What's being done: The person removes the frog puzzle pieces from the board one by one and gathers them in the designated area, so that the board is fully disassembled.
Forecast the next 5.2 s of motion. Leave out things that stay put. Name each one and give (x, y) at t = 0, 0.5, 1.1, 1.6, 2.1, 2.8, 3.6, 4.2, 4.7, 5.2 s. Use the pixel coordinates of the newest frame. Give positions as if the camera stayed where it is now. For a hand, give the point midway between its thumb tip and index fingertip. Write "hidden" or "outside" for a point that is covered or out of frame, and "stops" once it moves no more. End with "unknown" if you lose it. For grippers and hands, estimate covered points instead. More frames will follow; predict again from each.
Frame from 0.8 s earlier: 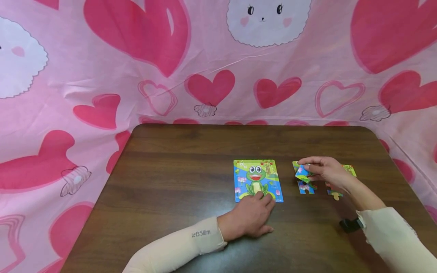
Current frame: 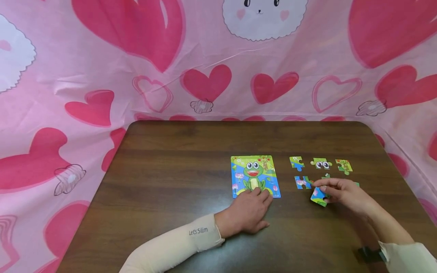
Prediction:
blue corner puzzle piece with lily pad: (319, 196) (312, 205) stops
right hand: (318, 188) (308, 198) (308, 198) (318, 177) (304, 169) (272, 165) (254, 170) (252, 182) (253, 184) (250, 179)

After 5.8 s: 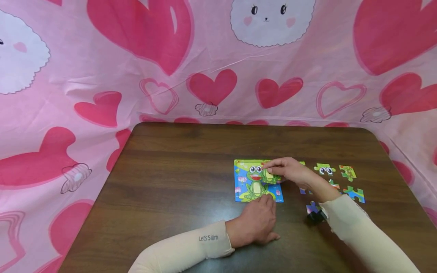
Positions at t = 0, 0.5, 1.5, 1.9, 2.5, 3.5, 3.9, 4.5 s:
green frog belly puzzle piece: (270, 176) (299, 175) (340, 191) (351, 204) (344, 216) stops
right hand: (266, 170) (295, 169) (338, 185) (348, 199) (344, 209) (337, 186) (309, 174) (284, 171)

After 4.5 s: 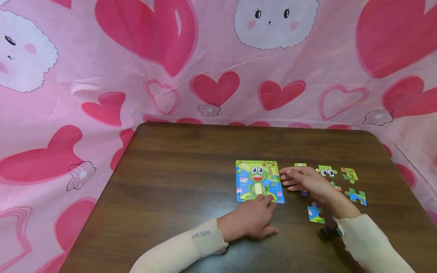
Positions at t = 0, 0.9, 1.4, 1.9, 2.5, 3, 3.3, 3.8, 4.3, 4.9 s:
blue corner puzzle piece with frog leg: (276, 194) (276, 194) (276, 194) (275, 193) (270, 193) (263, 193) (260, 191) (259, 191) (260, 189) (275, 182)
left hand: (277, 221) (261, 190) stops
right hand: (285, 172) (275, 171) (270, 174) (267, 179) (266, 184) (259, 184) (257, 190) (259, 187) (261, 185) (274, 174)

